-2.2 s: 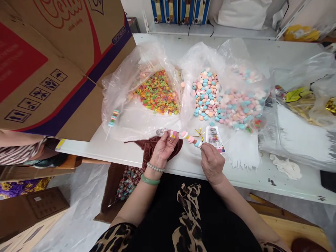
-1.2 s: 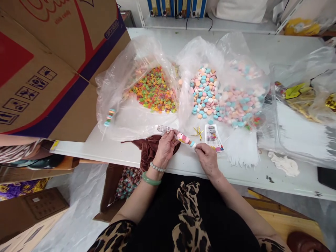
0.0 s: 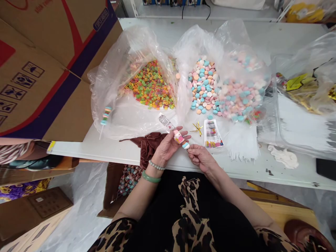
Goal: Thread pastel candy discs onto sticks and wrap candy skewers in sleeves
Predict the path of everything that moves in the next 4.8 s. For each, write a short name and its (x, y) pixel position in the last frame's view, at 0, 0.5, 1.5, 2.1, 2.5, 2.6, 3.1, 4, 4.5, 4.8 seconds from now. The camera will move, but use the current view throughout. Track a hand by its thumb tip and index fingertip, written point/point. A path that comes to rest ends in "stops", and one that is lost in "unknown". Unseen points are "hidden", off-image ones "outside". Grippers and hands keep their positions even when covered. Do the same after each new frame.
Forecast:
pastel candy skewer: (181, 139) (180, 137) (181, 138) (177, 134) (179, 130) (178, 131) (181, 133) (176, 136) stops
clear printed candy sleeve: (169, 126) (171, 127) (173, 131) (172, 128) (178, 125) (176, 127) (178, 129) (172, 133) (177, 132) (174, 132)
left hand: (174, 130)/(181, 129) (182, 133)/(185, 134) (181, 132)/(181, 130) (179, 130)/(179, 131) (185, 137)/(185, 139) (185, 138)/(185, 141) (190, 146)/(189, 147) (183, 137)/(183, 139) (184, 134)/(184, 140) (184, 134)/(186, 136)
right hand: (188, 151)/(190, 151) (185, 148)/(188, 149) (186, 144)/(189, 149) (186, 148)/(187, 150) (186, 143)/(187, 145) (186, 145)/(186, 147) (191, 142)/(189, 144) (184, 139)/(184, 139) (186, 146)/(184, 144) (184, 147)/(180, 140)

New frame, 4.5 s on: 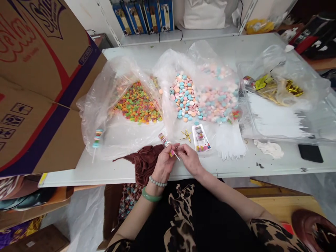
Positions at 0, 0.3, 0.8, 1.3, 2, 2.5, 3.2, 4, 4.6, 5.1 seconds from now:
pastel candy skewer: (169, 146) (167, 145) (172, 152) (183, 144) (164, 138) (167, 139) (171, 134) (173, 138) (177, 186) (179, 146)
clear printed candy sleeve: (166, 143) (163, 143) (167, 150) (184, 141) (164, 136) (167, 136) (171, 131) (174, 135) (178, 190) (181, 144)
gold twist tie: hidden hidden hidden hidden (187, 137) (188, 134) (170, 143) (167, 146) (168, 148) (168, 149)
left hand: (172, 144)/(174, 149) (174, 143)/(176, 145) (183, 155)/(184, 154) (180, 154)/(180, 158) (165, 147)/(165, 151) (167, 147)/(167, 150) (170, 143)/(170, 150) (170, 145)/(169, 153) (172, 169)/(167, 172) unknown
right hand: (176, 155)/(174, 153) (174, 156)/(170, 150) (178, 152)/(181, 160) (178, 143)/(181, 142) (191, 135)/(189, 137) (193, 132)/(192, 133) (174, 145)/(172, 148) (171, 148)/(175, 150) (174, 172)/(176, 174) (173, 148)/(174, 156)

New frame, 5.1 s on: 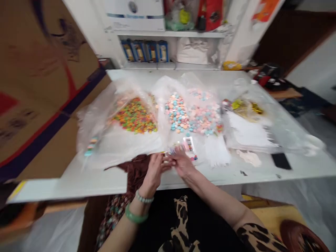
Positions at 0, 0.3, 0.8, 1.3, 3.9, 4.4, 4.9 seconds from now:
pastel candy skewer: (173, 150) (158, 172) hidden hidden hidden hidden hidden
clear printed candy sleeve: (175, 149) (158, 172) hidden hidden hidden hidden hidden
gold twist tie: (164, 153) (162, 164) hidden hidden hidden hidden hidden
clear printed candy sleeve: (190, 147) (190, 147) (190, 147) (192, 147) hidden hidden (126, 165)
pastel candy skewer with blue ends: (91, 147) (91, 147) (91, 147) (91, 147) hidden hidden (146, 142)
right hand: (168, 152)/(168, 159) (163, 168)/(165, 171) (179, 155)/(179, 155) (197, 147)/(195, 147) unknown

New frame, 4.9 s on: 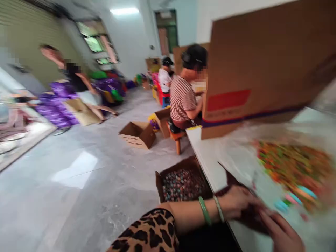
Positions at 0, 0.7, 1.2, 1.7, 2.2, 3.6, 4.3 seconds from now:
clear printed candy sleeve: (256, 188) (253, 187) (249, 178) (248, 176) (244, 176) (243, 179) (244, 179)
pastel candy skewer with blue ends: (294, 200) (312, 206) (281, 208) (275, 207) (275, 206) (273, 207) (268, 205)
left hand: (272, 204)/(261, 206) (254, 186)/(257, 190) (247, 178)/(251, 182) (248, 179)/(252, 182) (248, 181)/(251, 183) stops
right hand: (257, 204)/(257, 205) (293, 233)/(289, 237) (287, 249)/outside outside outside outside outside

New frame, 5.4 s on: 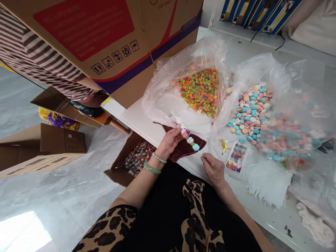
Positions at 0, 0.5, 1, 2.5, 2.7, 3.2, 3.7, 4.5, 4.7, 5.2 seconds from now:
clear printed candy sleeve: (177, 125) (182, 123) (175, 121) (175, 125) (177, 119) (172, 127) (173, 128) (179, 126) (184, 127) (181, 126)
pastel candy skewer with blue ends: (190, 139) (189, 138) (187, 138) (186, 134) (186, 135) (184, 135) (184, 137) (187, 135) stops
left hand: (181, 129)/(182, 129) (186, 130)/(187, 132) (183, 130)/(185, 127) (183, 129)/(186, 133) (183, 130)/(185, 132) (178, 124)/(181, 126) (180, 126)/(183, 131) (185, 134)/(186, 137) (186, 138)/(185, 136) (185, 139)/(186, 140)
right hand: (203, 158)/(202, 159) (198, 156)/(197, 158) (198, 155)/(197, 158) (197, 149)/(195, 152) (195, 151)/(193, 153) (197, 149)/(197, 151) (192, 152)/(192, 154) (194, 151)/(195, 153) stops

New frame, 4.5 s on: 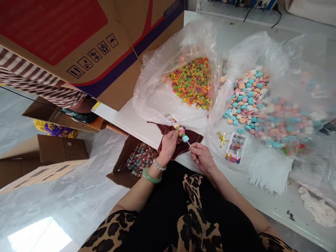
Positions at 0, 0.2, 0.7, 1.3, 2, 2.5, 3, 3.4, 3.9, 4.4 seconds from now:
clear printed candy sleeve: (173, 123) (177, 125) (175, 123) (179, 116) (170, 121) (167, 125) (164, 120) (164, 119) (164, 123) (169, 121)
left hand: (180, 131)/(181, 134) (180, 135)/(180, 133) (180, 136)/(181, 137) (179, 134)/(179, 134) (176, 124)/(181, 128) (171, 122)/(175, 123) (168, 119)/(174, 120) (166, 119)/(175, 120) (169, 120)/(175, 123) (182, 131)/(179, 126)
right hand: (190, 148)/(191, 149) (191, 148)/(192, 149) (192, 149)/(192, 150) (192, 145)/(192, 147) (189, 150)/(188, 153) (187, 151)/(186, 154) (189, 151)/(187, 154) (189, 152)/(187, 155) (191, 147)/(189, 149) (191, 148)/(189, 150)

